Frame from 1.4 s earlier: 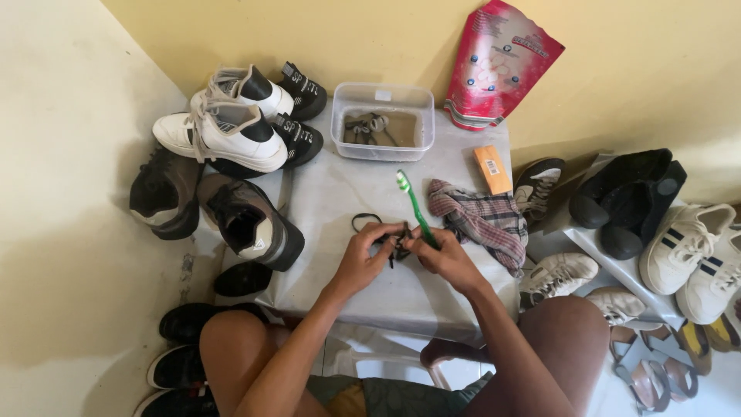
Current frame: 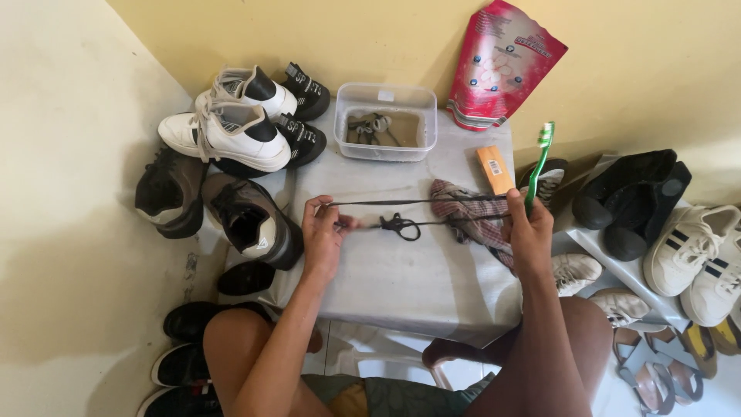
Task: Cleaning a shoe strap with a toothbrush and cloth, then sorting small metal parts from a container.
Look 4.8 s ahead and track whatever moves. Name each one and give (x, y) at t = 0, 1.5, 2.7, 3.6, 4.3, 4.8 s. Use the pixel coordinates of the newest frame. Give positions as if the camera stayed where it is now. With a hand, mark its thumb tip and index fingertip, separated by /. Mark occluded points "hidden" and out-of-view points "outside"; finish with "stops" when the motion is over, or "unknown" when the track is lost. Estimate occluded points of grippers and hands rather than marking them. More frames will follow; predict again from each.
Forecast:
green toothbrush: (537, 170) (469, 183) stops
black shoelace: (405, 222) (398, 222) (419, 218) (422, 253) (403, 237) (398, 233)
left hand: (337, 209)/(331, 199) (362, 228)/(354, 210) (351, 231)/(351, 233) (423, 265)/(421, 277) (363, 214)/(368, 200) (372, 225)/(381, 226)
right hand: (513, 190)/(509, 210) (392, 257)/(391, 252) (551, 237)/(539, 237) (554, 218)/(533, 209) (453, 217)/(459, 207) (403, 256)/(402, 252)

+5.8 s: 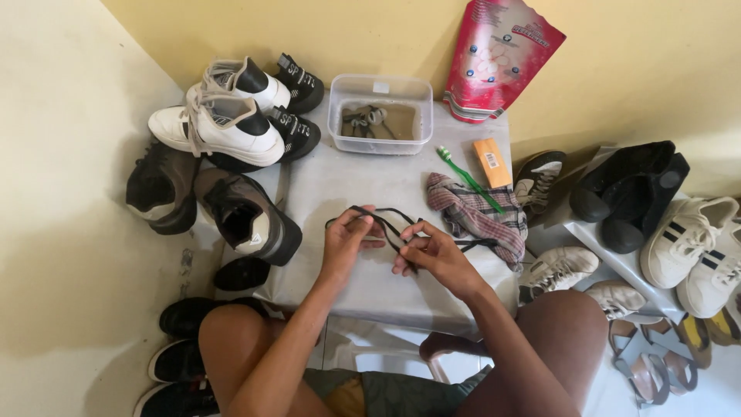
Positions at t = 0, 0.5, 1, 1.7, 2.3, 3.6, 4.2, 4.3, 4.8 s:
black shoelace: (391, 228) (398, 226) (387, 225) (428, 103) (385, 121) (385, 152) (384, 175) (384, 177) (381, 165)
left hand: (370, 219)/(373, 209) (365, 231)/(365, 224) (376, 227)/(373, 232) (350, 215)/(357, 218) (364, 223)/(369, 221) (378, 220)/(376, 206) (381, 230)/(386, 241) (380, 233)/(385, 243) (374, 203)/(383, 210)
right hand: (401, 252)/(400, 239) (426, 230)/(421, 218) (394, 238)/(399, 234) (441, 63)/(448, 98) (385, 116)/(399, 95) (397, 168)/(398, 158) (379, 229)/(375, 226) (380, 228)/(376, 227) (378, 198)/(379, 204)

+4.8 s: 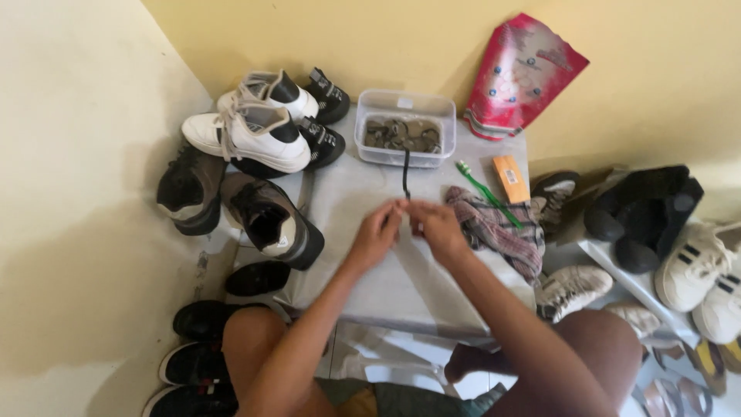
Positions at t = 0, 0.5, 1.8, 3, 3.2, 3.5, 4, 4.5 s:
black shoelace: (406, 171) (400, 136) (412, 140) (409, 133) (407, 133) (408, 143) (425, 166) (440, 185)
left hand: (399, 208)/(406, 215) (396, 142)/(398, 166) (404, 152)/(411, 166) (408, 146)/(410, 164) (406, 155)/(409, 172) (407, 171)/(406, 193) (423, 218)/(417, 236) (447, 274)/(434, 295)
right hand: (401, 204)/(401, 210) (399, 114)/(399, 124) (416, 119)/(411, 126) (407, 115)/(412, 116) (405, 114)/(410, 118) (404, 114)/(411, 117) (426, 119)/(433, 124) (432, 112)/(433, 112)

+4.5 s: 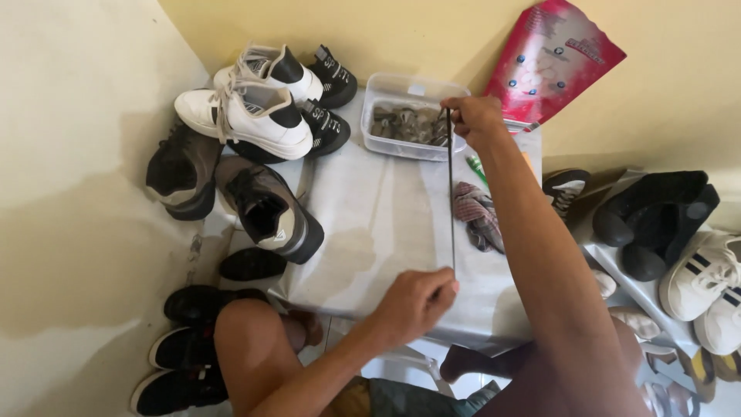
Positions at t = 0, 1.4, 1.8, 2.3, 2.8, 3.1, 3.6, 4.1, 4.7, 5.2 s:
black shoelace: (452, 185) (427, 139) (421, 143) (430, 148) (442, 170) (451, 175) (417, 166) (434, 146) (416, 147) (425, 144)
left hand: (457, 285)/(441, 306) (429, 150)/(426, 177) (421, 160)/(419, 189) (430, 183)/(424, 214) (452, 231)/(437, 255) (455, 253)/(432, 277) (390, 157)/(380, 165) (427, 163)/(427, 168) (433, 140)/(429, 144) (422, 160)/(429, 178)
right hand: (445, 105)/(446, 104) (423, 115)/(426, 123) (414, 111)/(418, 115) (426, 104)/(429, 110) (435, 106)/(443, 110) (449, 94)/(457, 101) (439, 107)/(437, 110) (444, 114)/(441, 109) (427, 131)/(430, 147) (423, 106)/(416, 116)

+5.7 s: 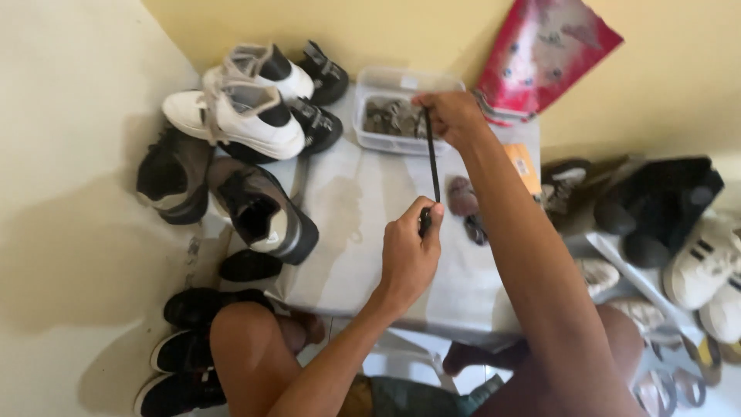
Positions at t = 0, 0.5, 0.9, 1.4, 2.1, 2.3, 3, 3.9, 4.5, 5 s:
black shoelace: (433, 162) (464, 208) (435, 187) (418, 146) (422, 157) (421, 165) (405, 187) (398, 190) (397, 192) (400, 197)
left hand: (436, 207)/(440, 229) (484, 305)/(481, 312) (447, 242)/(431, 263) (423, 142)/(427, 156) (421, 188)/(422, 206) (415, 207)/(414, 231) (375, 204)/(370, 222) (390, 198)/(380, 188) (387, 201)/(387, 197) (401, 201)/(405, 205)
right hand: (419, 96)/(415, 102) (435, 99)/(438, 101) (429, 106)/(431, 114) (418, 114)/(419, 126) (419, 106)/(417, 114) (420, 108)/(421, 115) (439, 131)/(432, 140) (433, 154)/(424, 158) (439, 144)/(429, 139) (424, 170)/(415, 141)

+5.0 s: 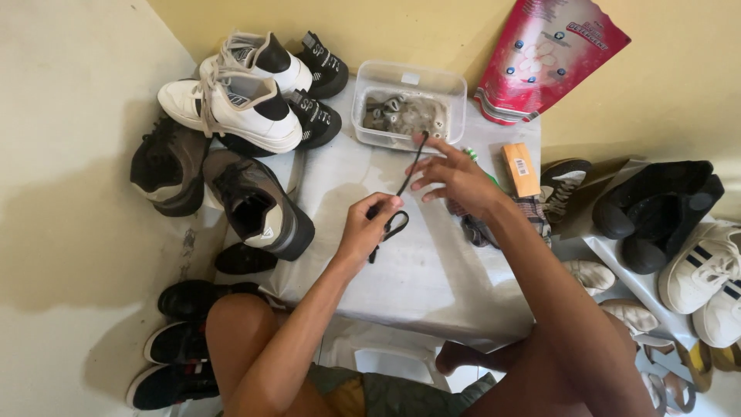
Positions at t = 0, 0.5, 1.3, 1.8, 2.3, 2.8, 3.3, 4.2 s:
black shoelace: (397, 198) (400, 183) (397, 192) (397, 186) (409, 182) (398, 180) (419, 158) (414, 163)
left hand: (398, 201)/(402, 206) (395, 201)/(402, 209) (391, 202)/(395, 222) (392, 207)/(391, 229) (396, 229)/(385, 257) (386, 189)/(376, 217) (420, 138)/(420, 159) (413, 179)/(414, 207)
right hand: (422, 172)/(413, 141) (390, 194)/(387, 204) (403, 148)/(399, 151) (411, 113)/(404, 116) (429, 95)/(426, 99) (432, 105)/(428, 115) (418, 111)/(420, 121) (409, 107)/(408, 113)

